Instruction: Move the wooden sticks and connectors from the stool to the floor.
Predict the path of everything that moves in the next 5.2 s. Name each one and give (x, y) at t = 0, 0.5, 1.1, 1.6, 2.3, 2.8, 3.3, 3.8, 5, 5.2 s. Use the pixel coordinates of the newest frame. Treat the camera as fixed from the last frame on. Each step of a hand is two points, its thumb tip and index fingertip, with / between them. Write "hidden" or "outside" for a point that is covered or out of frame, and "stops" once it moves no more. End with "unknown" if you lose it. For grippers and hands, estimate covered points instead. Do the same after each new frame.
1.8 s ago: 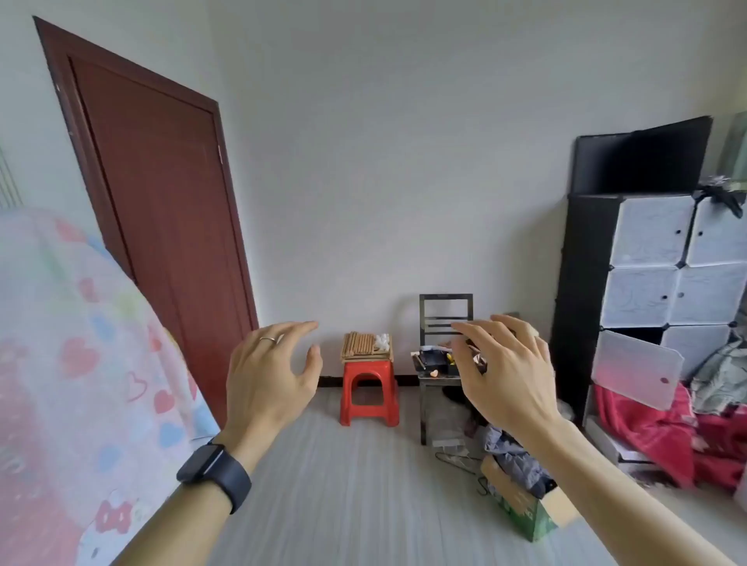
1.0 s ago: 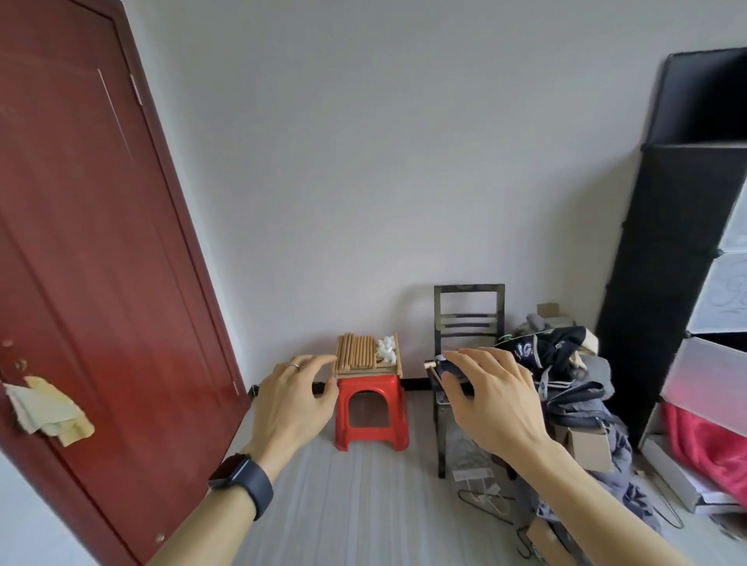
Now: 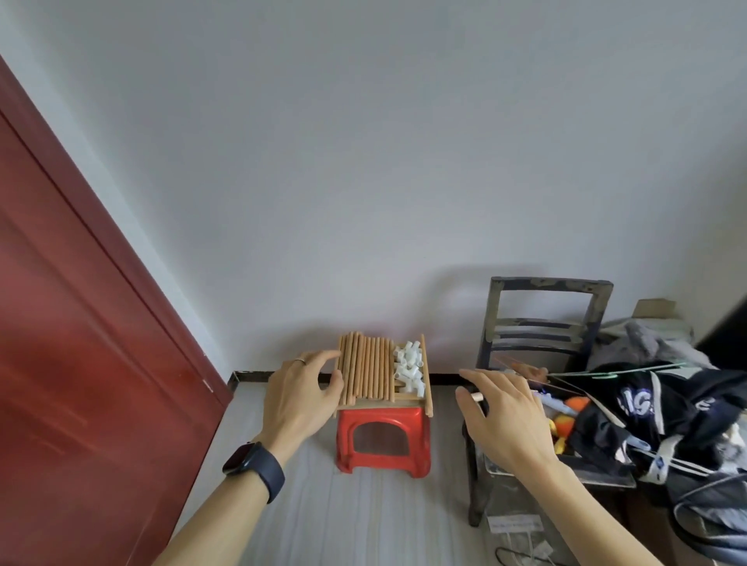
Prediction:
stack of slatted wooden shelves with white connectors: (383, 372) (383, 372) (383, 372) (381, 372) (429, 320) (639, 396) outside hidden hidden hidden
bunch of long wooden sticks: hidden (343, 365) (343, 365) (340, 374) (383, 306) (573, 330) outside outside hidden hidden
left hand: (336, 372)/(337, 352) (349, 335)/(346, 326) (338, 345)/(329, 349) (336, 359)/(340, 371) (386, 281)/(385, 300) (599, 303)/(578, 334) outside unknown
right hand: (463, 388)/(460, 370) (432, 336)/(432, 330) (420, 348)/(422, 355) (425, 363)/(420, 374) (489, 327)/(480, 350) outside/(735, 486) outside unknown

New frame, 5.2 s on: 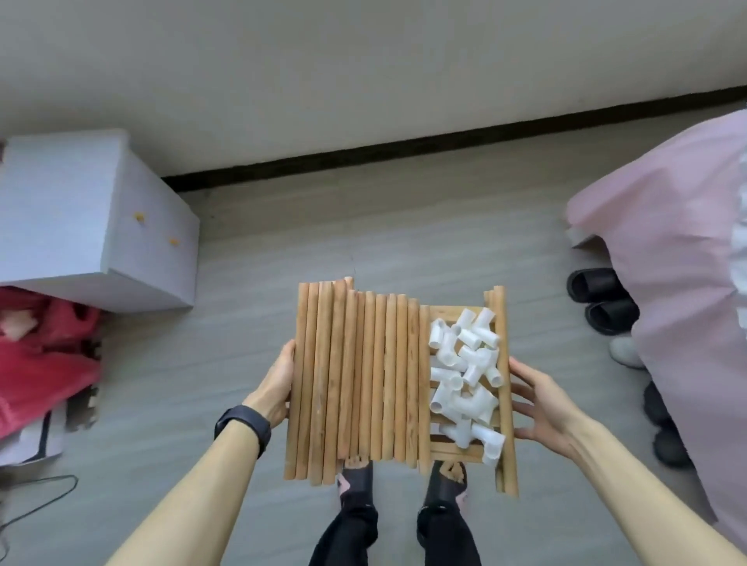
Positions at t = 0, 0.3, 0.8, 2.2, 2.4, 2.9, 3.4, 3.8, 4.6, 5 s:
stack of slatted wooden shelves with white connectors: (400, 383) (414, 389) (407, 406) hidden hidden hidden hidden hidden hidden (402, 395)
bunch of long wooden sticks: (313, 380) (357, 396) (363, 415) hidden hidden hidden hidden hidden hidden hidden
left hand: (294, 338)/(316, 357) (338, 373)/(355, 384) (350, 396)/(361, 402) unknown
right hand: (500, 357)/(486, 369) (477, 362)/(468, 368) (454, 384)/(447, 390) unknown

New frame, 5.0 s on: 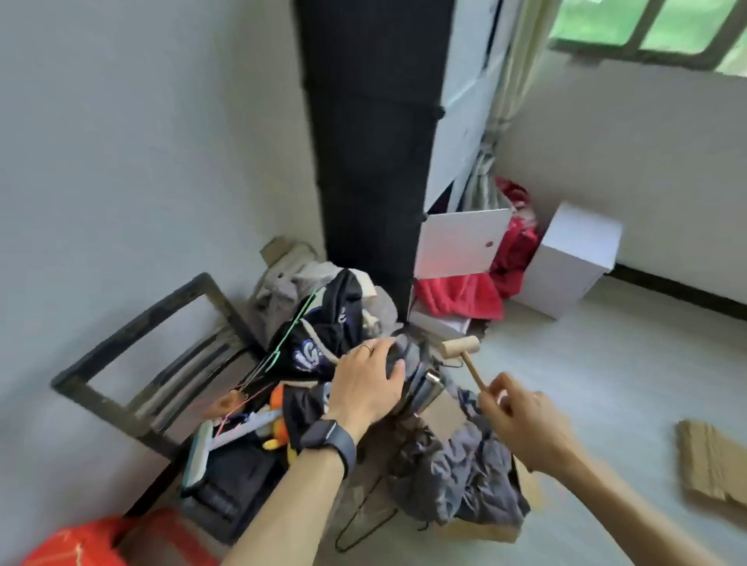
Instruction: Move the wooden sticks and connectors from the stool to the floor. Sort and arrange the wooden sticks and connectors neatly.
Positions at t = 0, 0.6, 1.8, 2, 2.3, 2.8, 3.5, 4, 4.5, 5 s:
small wooden mallet: (470, 364) outside outside outside outside outside stops
left hand: (400, 359)/(391, 337) outside outside outside outside outside (735, 482)/(725, 463) (739, 479)/(703, 459) (724, 466)/(698, 454) (716, 467)/(688, 450)
right hand: (478, 392)/(492, 404) outside outside outside outside outside outside outside stops

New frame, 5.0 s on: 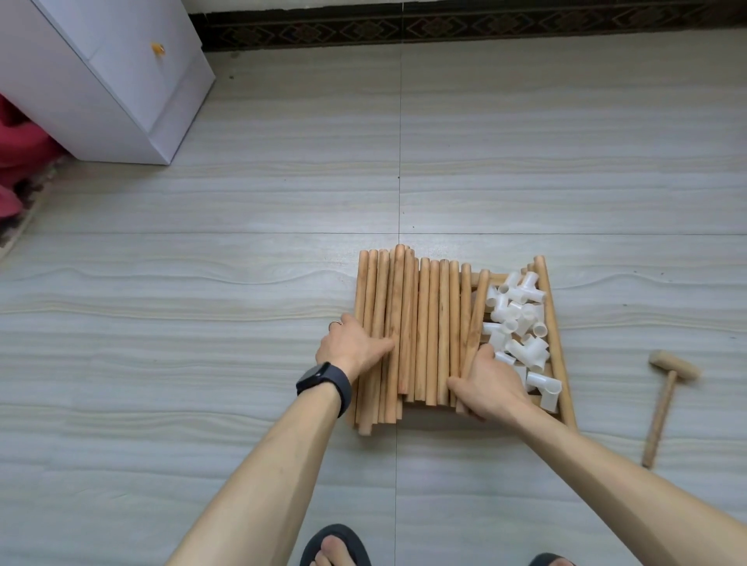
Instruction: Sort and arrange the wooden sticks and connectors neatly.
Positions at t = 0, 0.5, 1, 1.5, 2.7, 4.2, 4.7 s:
bunch of long wooden sticks: (373, 338) (364, 349) (367, 355) (375, 355) (347, 338) (216, 402) (214, 398)
pair of short wooden sticks: (474, 333) (469, 331) (464, 331) (469, 332) (477, 322) (256, 406) (247, 394)
left hand: (388, 340)/(349, 325) (382, 351)/(351, 335) (379, 365)/(363, 347) (388, 353)/(381, 363) (371, 330)/(367, 330) (240, 394)/(198, 366) (233, 392)/(205, 360)
right hand: (456, 377)/(480, 363) (458, 376)/(471, 370) (453, 373)/(469, 366) (466, 376)/(488, 353) (472, 370)/(484, 369) (256, 450)/(285, 427) (247, 429)/(265, 404)

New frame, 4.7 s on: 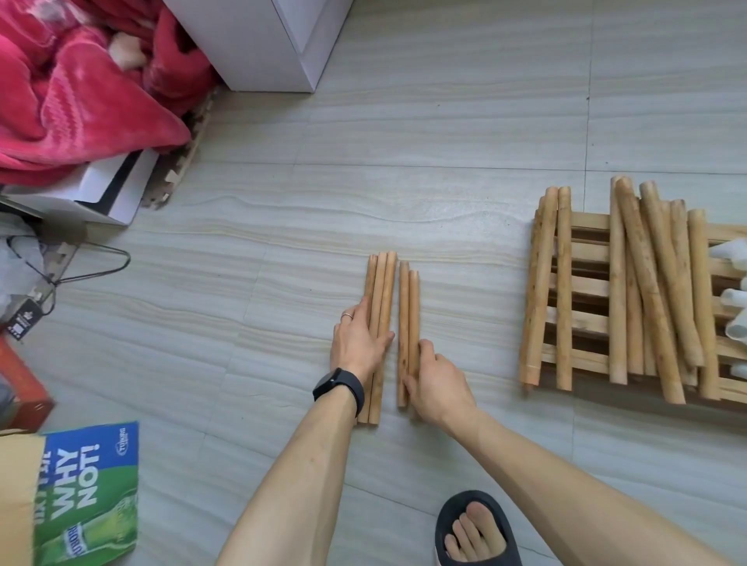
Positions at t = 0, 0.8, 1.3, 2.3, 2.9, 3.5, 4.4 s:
pair of long wooden sticks: (563, 288) (563, 288) (563, 288) (589, 284) (448, 263) (352, 328) (365, 308)
pair of short wooden sticks: (696, 301) (696, 301) (696, 301) (685, 297) (645, 283) (433, 343) (406, 348)
left hand: (390, 331)/(361, 295) (596, 284)/(575, 246) (682, 301)/(602, 257) (575, 287)/(566, 286) (452, 267)/(440, 249) (359, 329)/(341, 312) (455, 287)/(437, 256)
right hand: (407, 370)/(421, 347) (692, 311)/(703, 311) (677, 304)/(710, 311) (672, 308)/(702, 303) (628, 298)/(635, 293) (435, 360)/(443, 352) (557, 330)/(550, 314)

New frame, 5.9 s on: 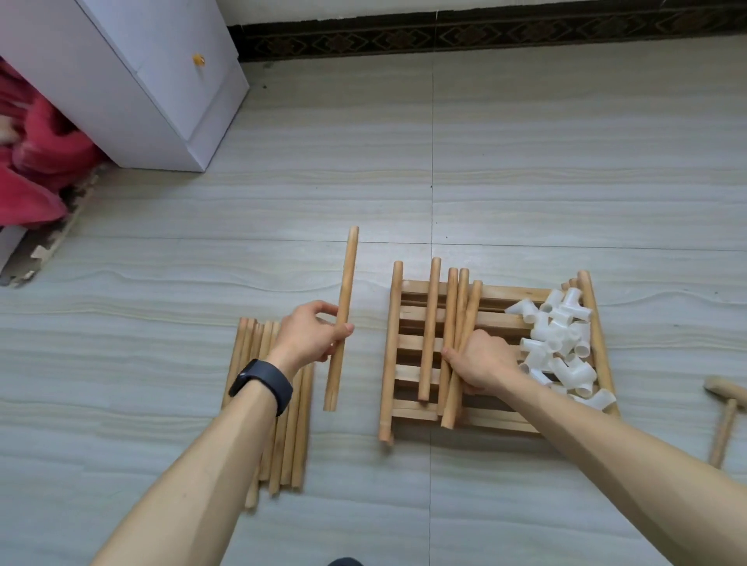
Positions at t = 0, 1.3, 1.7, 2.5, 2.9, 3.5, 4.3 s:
wooden stick: (342, 319) (237, 410) (238, 416) hidden hidden hidden hidden
small bunch of wooden sticks: (460, 350) (305, 411) (305, 411) (305, 411) hidden hidden hidden
short wooden stick: (430, 330) (430, 330) (430, 330) (354, 326) (265, 396) (262, 396) hidden
short wooden stick: hidden (474, 349) (486, 346) (390, 340) (304, 408) (304, 400) hidden
left hand: (352, 323)/(340, 313) (247, 396)/(208, 377) (412, 359)/(404, 344) (352, 369)/(348, 348) (257, 432)/(254, 411) (290, 417)/(256, 384) (385, 365)/(359, 329)
right hand: (444, 343)/(459, 355) (317, 416)/(318, 395) (485, 350)/(507, 340) (384, 349)/(379, 358) (294, 436)/(302, 434) (309, 434)/(312, 405) (454, 407)/(446, 389)

